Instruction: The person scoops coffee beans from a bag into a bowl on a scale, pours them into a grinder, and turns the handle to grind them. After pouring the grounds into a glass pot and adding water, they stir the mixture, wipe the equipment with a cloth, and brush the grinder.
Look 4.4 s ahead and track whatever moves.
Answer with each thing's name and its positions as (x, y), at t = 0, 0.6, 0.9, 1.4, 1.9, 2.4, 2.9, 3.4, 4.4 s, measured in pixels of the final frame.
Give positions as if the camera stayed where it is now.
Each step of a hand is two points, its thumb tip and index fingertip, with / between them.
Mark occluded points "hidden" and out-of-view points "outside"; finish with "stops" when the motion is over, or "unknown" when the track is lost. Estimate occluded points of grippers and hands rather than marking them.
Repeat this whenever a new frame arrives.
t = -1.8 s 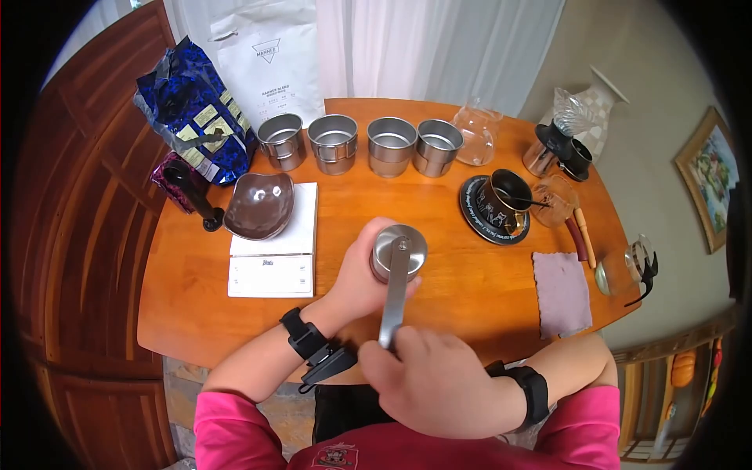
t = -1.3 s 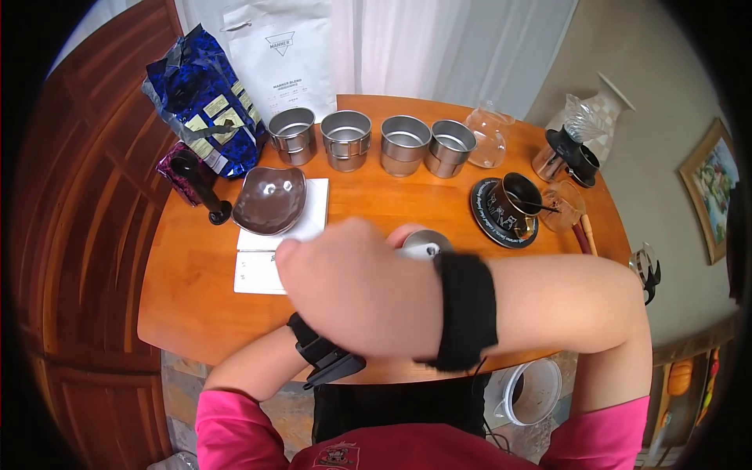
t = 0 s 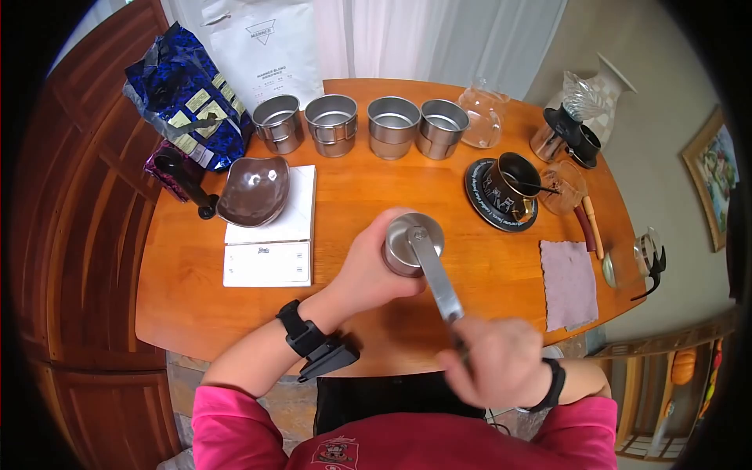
steel hand coffee grinder body: (403, 263) (409, 269) (412, 272) (407, 266) (404, 267) (405, 270) (404, 271) (396, 267) (413, 282)
round steel grinder lid: (415, 240) (428, 231) (439, 259) (426, 247) (420, 248) (419, 245) (421, 251) (408, 257) (473, 158)
steel grinder crank handle with knob: (441, 287) (428, 235) (420, 209) (470, 224) (463, 246) (437, 240) (477, 221) (420, 272) (508, 171)
left hand: (429, 284)/(419, 221) (431, 284)/(423, 228) (432, 291)/(432, 235) (429, 286)/(426, 226) (429, 289)/(425, 230) (429, 287)/(423, 225) (429, 291)/(422, 226) (434, 295)/(422, 226) (425, 291)/(425, 244)
right hand: (441, 356)/(458, 340) (305, 266)/(307, 247) (387, 146)/(403, 150) (488, 190)/(501, 204) (472, 264)/(487, 247) (461, 250)/(449, 229) (472, 239)/(464, 206) (411, 285)/(398, 228) (474, 175)/(459, 146)

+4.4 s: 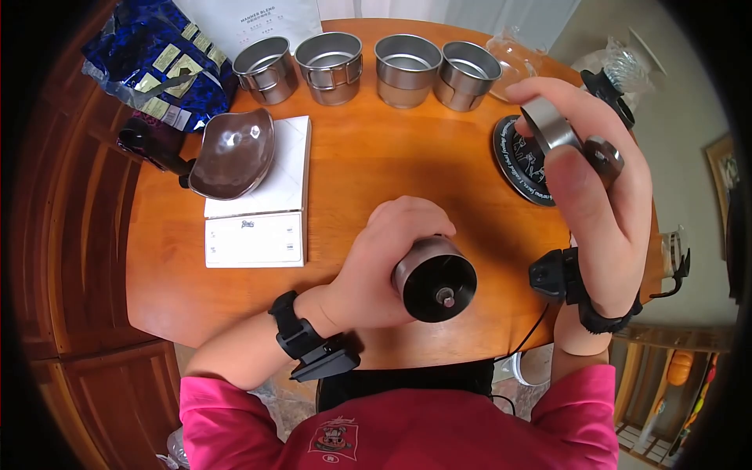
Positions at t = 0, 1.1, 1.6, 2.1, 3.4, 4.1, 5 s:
steel hand coffee grinder body: (432, 277) (429, 264) (432, 262) (428, 256) (405, 270) (399, 254) (403, 259)
round steel grinder lid: (550, 127) (502, 149) (503, 142) (496, 146) (428, 274) (416, 233) (423, 232)
steel grinder crank handle with knob: (604, 161) (546, 160) (542, 151) (532, 151) (466, 272) (457, 231) (442, 225)
left hand: (445, 287)/(451, 231) (449, 283)/(437, 210) (442, 273)/(433, 209) (441, 273)/(429, 204) (446, 281)/(442, 216) (445, 281)/(414, 188) (444, 272)/(424, 195)
right hand: (558, 158)/(523, 102) (501, 188)/(482, 124) (502, 178)/(483, 120) (497, 177)/(474, 124) (443, 326)/(405, 245) (424, 285)/(383, 201) (474, 207)/(435, 170)

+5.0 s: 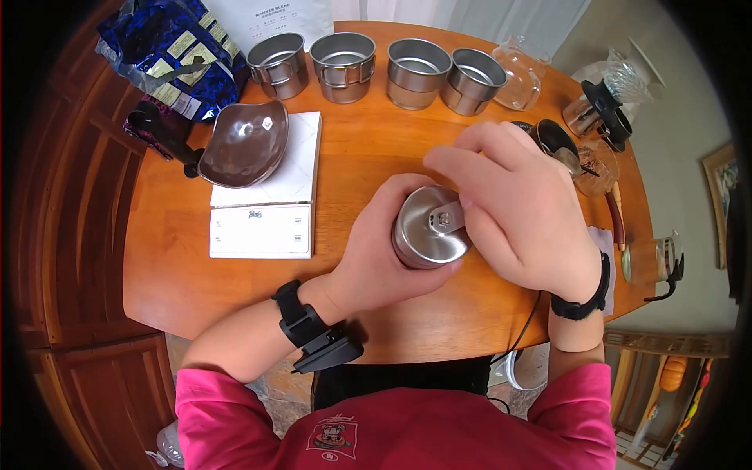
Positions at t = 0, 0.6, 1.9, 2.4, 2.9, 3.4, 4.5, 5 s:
steel hand coffee grinder body: (414, 250) (413, 249) (416, 252) (409, 238) (406, 231) (432, 254) (411, 234) (418, 237)
round steel grinder lid: (434, 224) (431, 224) (435, 229) (431, 211) (437, 210) (464, 239) (443, 216) (443, 221)
steel grinder crank handle with knob: (456, 215) (451, 221) (497, 237) (449, 279) (412, 271) (441, 167) (433, 270) (461, 206)
left hand: (452, 264)/(436, 189) (455, 257)/(437, 186) (452, 267)/(445, 201) (450, 253)/(432, 185) (453, 247)/(442, 192) (457, 281)/(457, 207) (453, 259)/(445, 185) (448, 263)/(448, 201)
right hand: (486, 199)/(451, 163) (470, 223)/(446, 181) (530, 260)/(541, 206) (449, 356)/(448, 347) (369, 376)/(358, 356) (406, 96)/(428, 94) (374, 374)/(408, 362) (271, 193)/(295, 150)

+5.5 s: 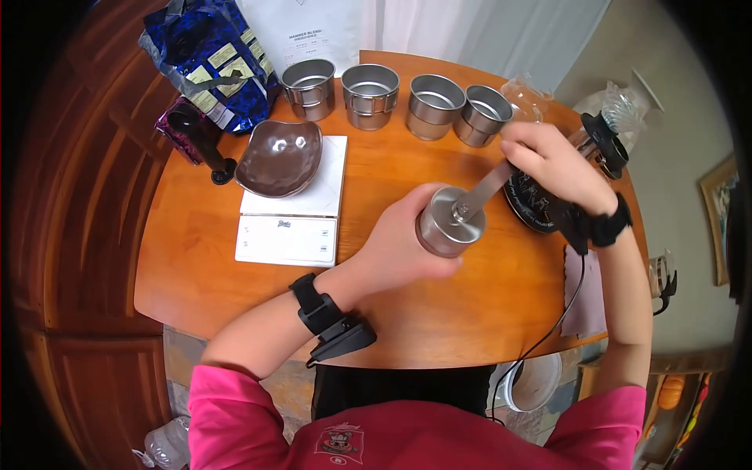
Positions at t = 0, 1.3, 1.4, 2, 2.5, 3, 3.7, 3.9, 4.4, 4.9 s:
steel hand coffee grinder body: (439, 239) hidden hidden (446, 248) (443, 250) (444, 243) (423, 240) (424, 242) (430, 237) (438, 248)
round steel grinder lid: (457, 215) (454, 219) (456, 221) (469, 236) (466, 231) (469, 226) (441, 218) (443, 220) (454, 224) (463, 235)
steel grinder crank handle with knob: (486, 188) hidden hidden hidden (426, 199) (496, 192) (495, 249) (486, 265) (432, 261) (456, 211)
left hand: (461, 267)/(454, 198) (453, 261)/(450, 210) (451, 268)/(451, 219) (468, 279)/(475, 230) (461, 285)/(467, 232) (461, 273)/(464, 206) (452, 265)/(449, 201) (454, 265)/(451, 203) (464, 264)/(457, 201) (456, 271)/(455, 237)
right hand: (508, 147)/(511, 155) (323, 278)/(327, 254) (313, 247)/(321, 221) (347, 171)/(362, 148) (349, 168)/(363, 141) (504, 148)/(509, 157) (513, 291)/(529, 258) (500, 334)/(510, 308) (372, 336)/(374, 327) (353, 219)/(347, 208)

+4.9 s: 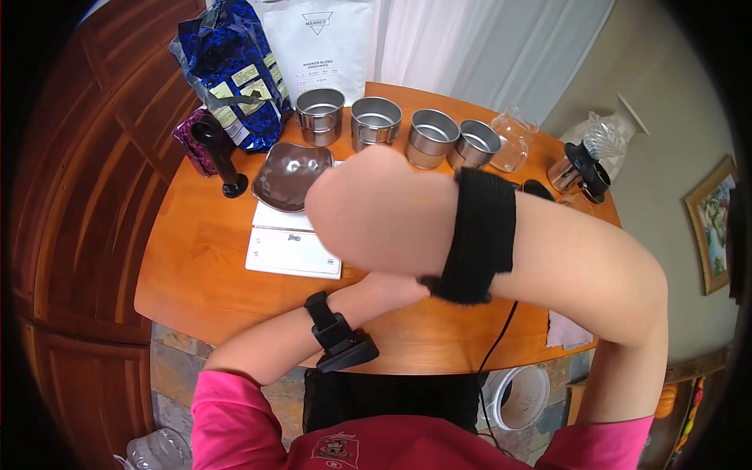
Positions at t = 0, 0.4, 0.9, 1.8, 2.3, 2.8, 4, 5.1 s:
steel hand coffee grinder body: (434, 261) (439, 269) (445, 274) (438, 259) (436, 258) (434, 257) (435, 260) (437, 289)
round steel grinder lid: (456, 249) (463, 257) (470, 269) (459, 247) (446, 233) (453, 242) (450, 244) (461, 284)
steel grinder crank handle with knob: (451, 228) (461, 205) (489, 221) (468, 291) (468, 241) (467, 202) (426, 247) (465, 272)
left hand: (448, 283)/(448, 253) (459, 294)/(459, 238) (458, 297)/(469, 249) (458, 280)/(461, 226) (447, 288)/(446, 238) (454, 282)/(450, 224) (445, 276)/(442, 236) (451, 318)/(470, 278)
right hand: (368, 229)/(362, 221) (443, 155)/(467, 160) (497, 226)/(495, 203) (444, 357)/(452, 326) (340, 274)/(340, 253) (472, 161)/(484, 169) (360, 295)/(347, 274) (445, 255)/(467, 252)

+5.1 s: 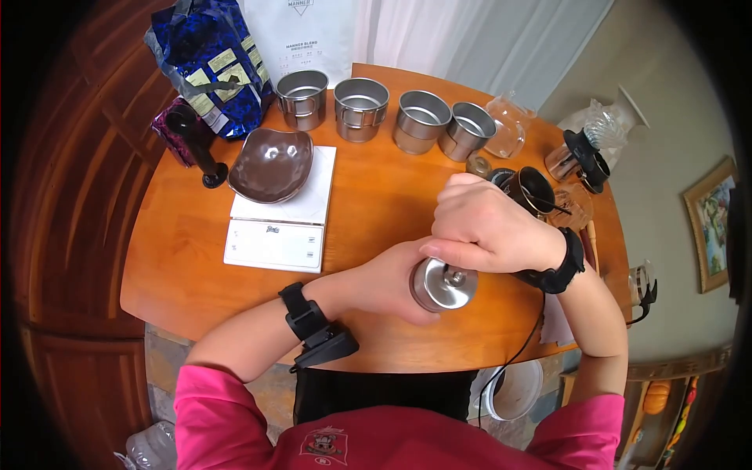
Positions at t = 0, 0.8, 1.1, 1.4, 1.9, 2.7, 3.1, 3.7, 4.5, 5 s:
steel hand coffee grinder body: (423, 287) (425, 296) (425, 292) (445, 296) (448, 310) (449, 323) (448, 313) (437, 271) (445, 298) (437, 301)
round steel grinder lid: (450, 281) (447, 290) (449, 287) (501, 237) (529, 217) (504, 228) (501, 233) (486, 241) (486, 259) (479, 272)
steel grinder crank handle with knob: (452, 271) (470, 299) (475, 307) (530, 259) (565, 230) (540, 225) (537, 230) (523, 241) (527, 256) (522, 275)
left hand: (438, 318)/(459, 274) (442, 332)/(468, 272) (448, 328)/(472, 261) (443, 323)/(469, 270) (451, 326)/(473, 283) (447, 332)/(474, 295) (448, 324)/(474, 282) (447, 296)/(453, 241) (455, 315)/(467, 262) (452, 325)/(464, 264)
right hand: (430, 252)/(456, 248) (453, 313)/(437, 263) (452, 307)/(441, 256) (487, 278)/(485, 218) (523, 270)/(520, 181) (499, 277)/(488, 202) (498, 280)/(484, 208) (486, 282)/(472, 210) (491, 295)/(472, 240) (486, 331)/(462, 252)

